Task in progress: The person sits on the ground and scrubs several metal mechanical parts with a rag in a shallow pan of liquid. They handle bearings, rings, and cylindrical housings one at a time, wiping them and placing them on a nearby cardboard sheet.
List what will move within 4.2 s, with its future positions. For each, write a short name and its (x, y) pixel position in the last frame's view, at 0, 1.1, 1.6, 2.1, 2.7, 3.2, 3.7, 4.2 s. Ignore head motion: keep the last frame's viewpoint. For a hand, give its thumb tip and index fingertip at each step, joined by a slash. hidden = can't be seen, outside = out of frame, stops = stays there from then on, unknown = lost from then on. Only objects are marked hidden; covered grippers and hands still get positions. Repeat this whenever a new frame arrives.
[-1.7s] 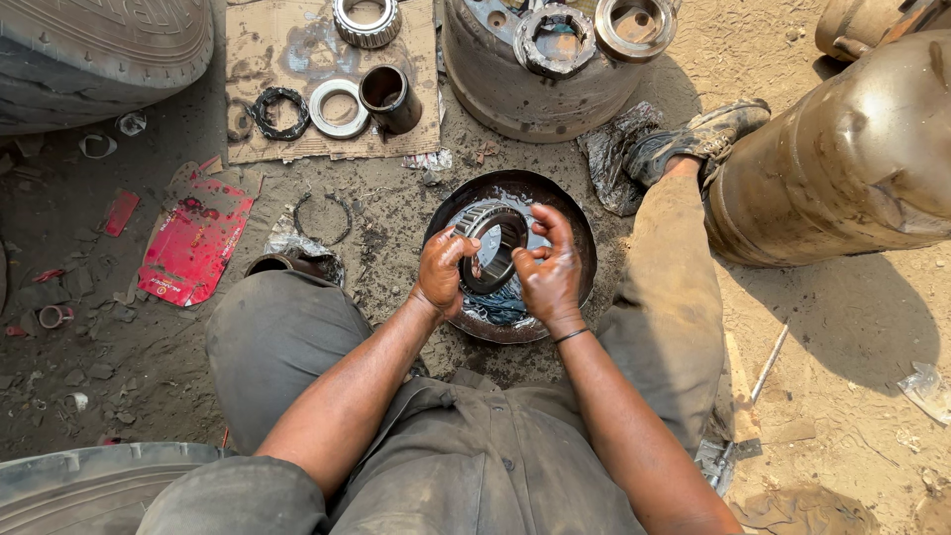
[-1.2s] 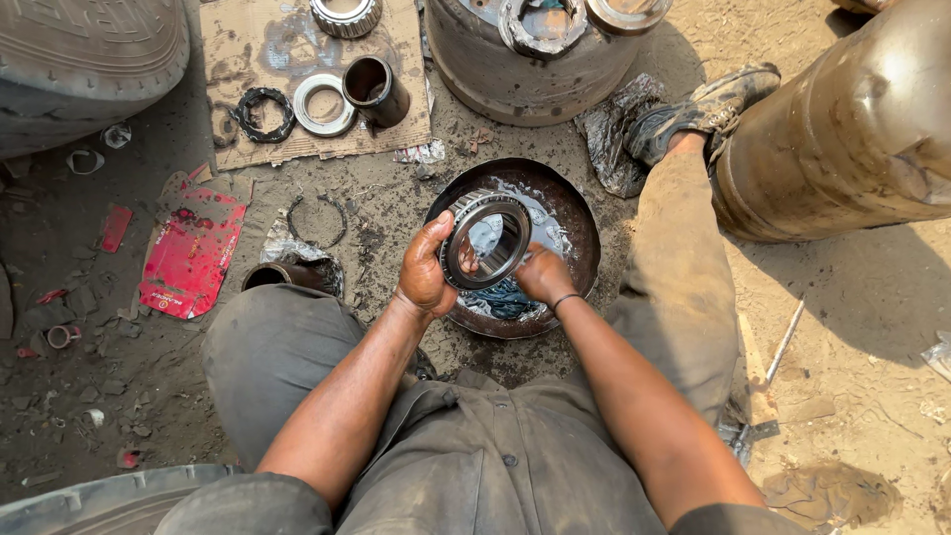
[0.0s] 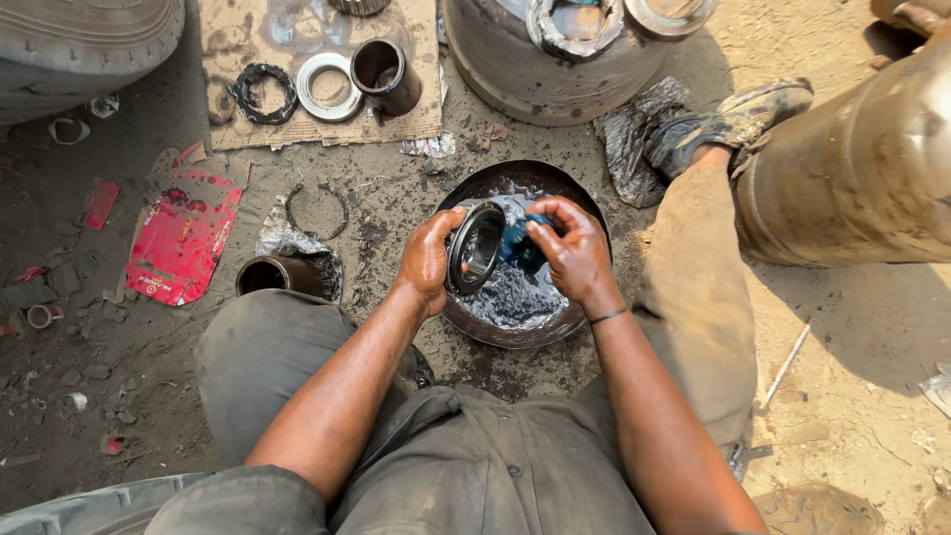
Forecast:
small tapered roller bearing: (475, 248) (481, 264) (483, 263) (480, 254) (477, 239) (481, 245) (480, 240) (464, 270)
dark blue rag: (525, 242) (503, 247) (499, 263) (506, 293) (481, 330) (512, 313) (513, 302) (505, 286)
left hand: (455, 210)/(472, 218) (468, 228)/(487, 233) (469, 229)/(487, 233) (461, 227)/(476, 231) (469, 233)/(479, 241) (467, 228)/(477, 241) (452, 207)/(473, 221) (452, 285)/(437, 260)
right hand: (526, 225)/(529, 215) (499, 238)/(508, 229) (503, 232)/(505, 228) (510, 261)/(510, 258) (471, 287)/(467, 292) (520, 264)/(514, 269) (522, 279)/(520, 278) (520, 288)/(519, 295)

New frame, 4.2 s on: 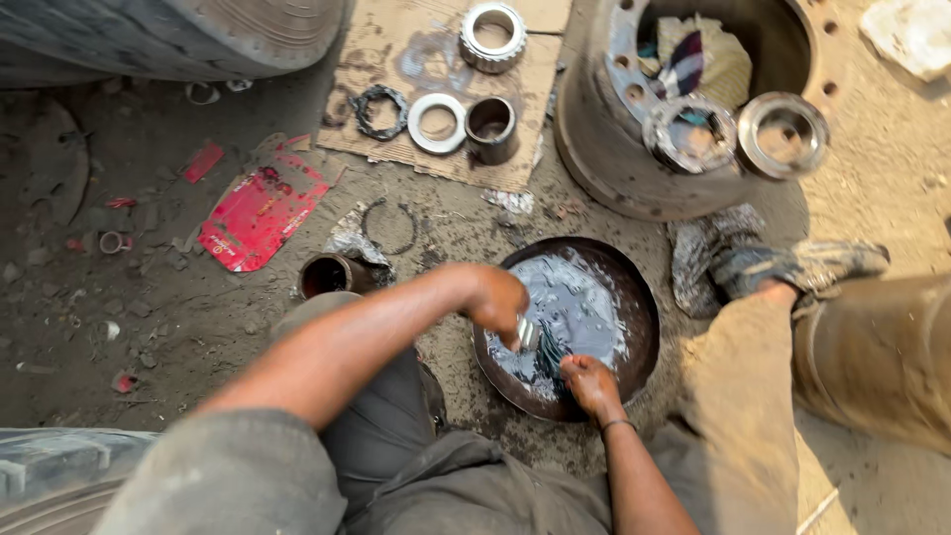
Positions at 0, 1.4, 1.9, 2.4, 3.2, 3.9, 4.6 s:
small tapered roller bearing: (523, 333) (471, 86) stops
dark blue rag: (551, 357) (563, 352) (554, 362) (556, 354) (545, 355) (566, 328) (564, 348)
left hand: (517, 349)/(506, 318) (388, 188)/(381, 176) (326, 268)/(315, 272) (337, 224)/(316, 236) (579, 322)/(569, 305) (494, 185)/(482, 181) (489, 166)/(483, 154)
right hand: (565, 364)/(562, 370) (556, 375)/(560, 377) (559, 387)/(571, 379) (559, 390)/(572, 362) (569, 354)/(560, 346) (561, 353)/(577, 329) (554, 357)/(565, 334)

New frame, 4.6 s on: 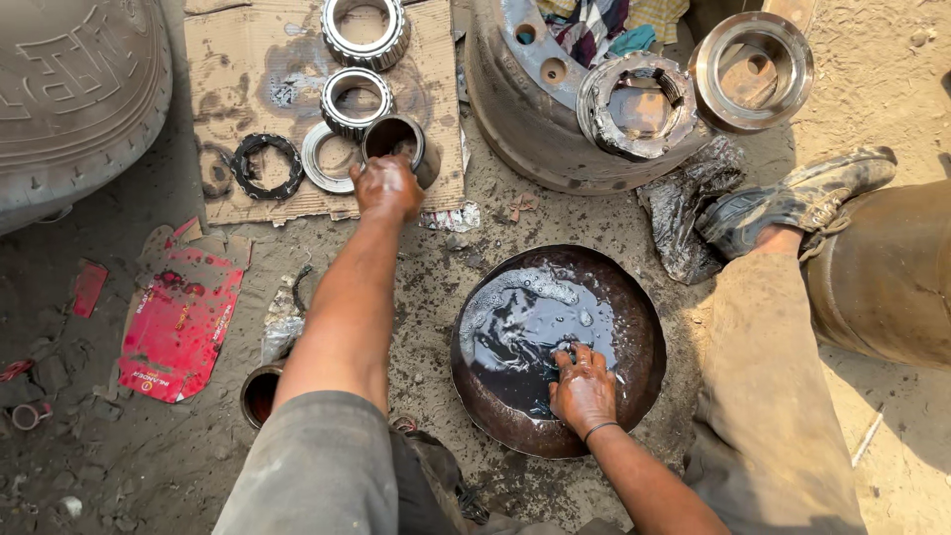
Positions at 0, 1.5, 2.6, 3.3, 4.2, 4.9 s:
dark blue rag: (562, 372) (544, 366) (519, 368) (562, 346) (561, 380) (546, 384)
notched metal axle nut: (637, 106) (645, 87) (503, 344) (543, 360) (547, 363) (524, 347)
left hand: (411, 189)/(400, 174) (658, 134)/(634, 118) (486, 316)/(505, 331) (534, 318)/(540, 337) (551, 331)/(564, 342) (516, 303)/(538, 327)
right hand: (554, 387)/(558, 354) (559, 385)/(551, 356) (519, 366)/(520, 359) (579, 309)/(593, 306) (566, 318)/(569, 315) (540, 344)/(540, 345)

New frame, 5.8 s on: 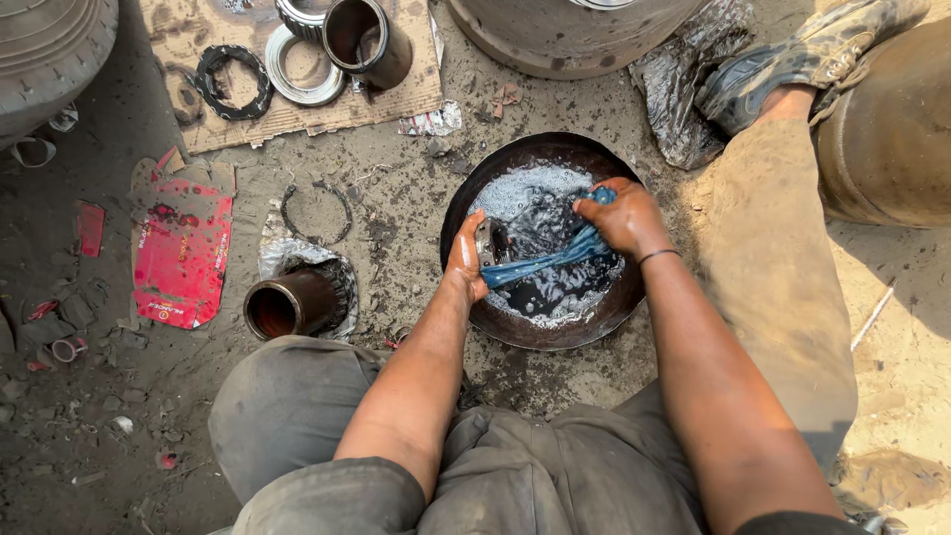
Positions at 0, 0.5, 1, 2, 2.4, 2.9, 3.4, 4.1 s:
dark blue rag: (557, 253) (564, 246) (509, 246) (564, 273) (556, 283) (530, 332) (473, 341) (546, 336)
notched metal axle nut: (492, 245) (497, 251) (492, 252) (490, 290) (474, 316) (478, 317) (474, 343) (511, 336)
left hand: (480, 208)/(502, 225) (476, 207)/(506, 223) (489, 213)/(515, 227) (494, 220)/(521, 230) (469, 259)/(468, 257) (457, 258)/(476, 259) (479, 270)/(520, 285) (504, 268)/(520, 299)
right hand: (578, 208)/(602, 199) (548, 289)/(552, 242) (503, 255)/(512, 232) (552, 275)/(554, 258) (517, 266)/(544, 273) (521, 300)/(525, 275) (477, 323)/(480, 295) (545, 293)/(551, 276)

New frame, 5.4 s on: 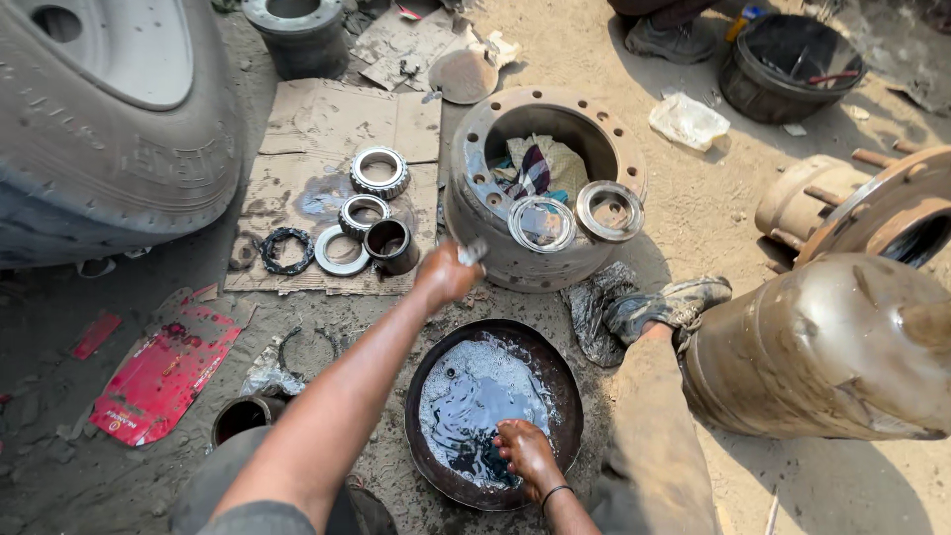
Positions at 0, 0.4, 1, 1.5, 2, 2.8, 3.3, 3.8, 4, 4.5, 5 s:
dark blue rag: (493, 453) hidden hidden hidden (517, 464) stops
notched metal axle nut: (470, 253) (477, 171) (464, 185) stops
thin metal shim rings: (542, 224) (542, 224) (542, 224) (528, 254) (461, 430) (482, 413) (524, 404) (504, 414) (503, 381) (509, 410) (550, 428)
left hand: (480, 274)/(460, 254) (478, 195)/(478, 179) (523, 236)/(528, 221) (534, 262)/(525, 270) (447, 424)/(437, 427) (466, 412)/(456, 398) (473, 396)/(460, 383) (463, 402)/(458, 402) (456, 394)/(452, 397) (480, 391)/(461, 382) (465, 415)/(453, 400)
right hand: (501, 427)/(500, 428) (486, 440)/(486, 446) (487, 427)/(488, 432) (489, 431)/(493, 436) (521, 435)/(529, 435) (513, 434)/(530, 405) (528, 413)/(542, 406) (520, 412)/(527, 408) (521, 397)/(525, 386) (538, 428)/(536, 420) (542, 434)/(553, 439)

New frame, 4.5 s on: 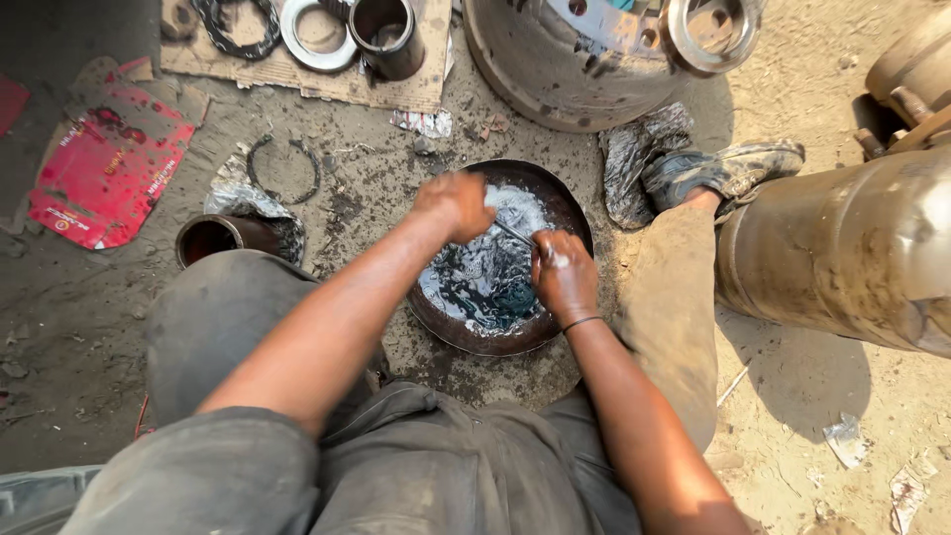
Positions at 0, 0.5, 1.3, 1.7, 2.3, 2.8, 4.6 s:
thin metal shim rings: (514, 235) (550, 262) (462, 254) (450, 203) (481, 220) (477, 231) (472, 258)
dented brown gas cylinder: (844, 250) (844, 250) (844, 250) (844, 250) (932, 303) outside outside
left hand: (493, 211)/(471, 196) (476, 235)/(462, 215) (484, 233)/(482, 257) (470, 219)/(468, 237) (479, 228)/(475, 245) (477, 232)/(473, 248) (475, 251)/(469, 260)
right hand: (543, 258)/(542, 250) (544, 265)/(553, 271) (464, 273)/(475, 258) outside outside outside unknown

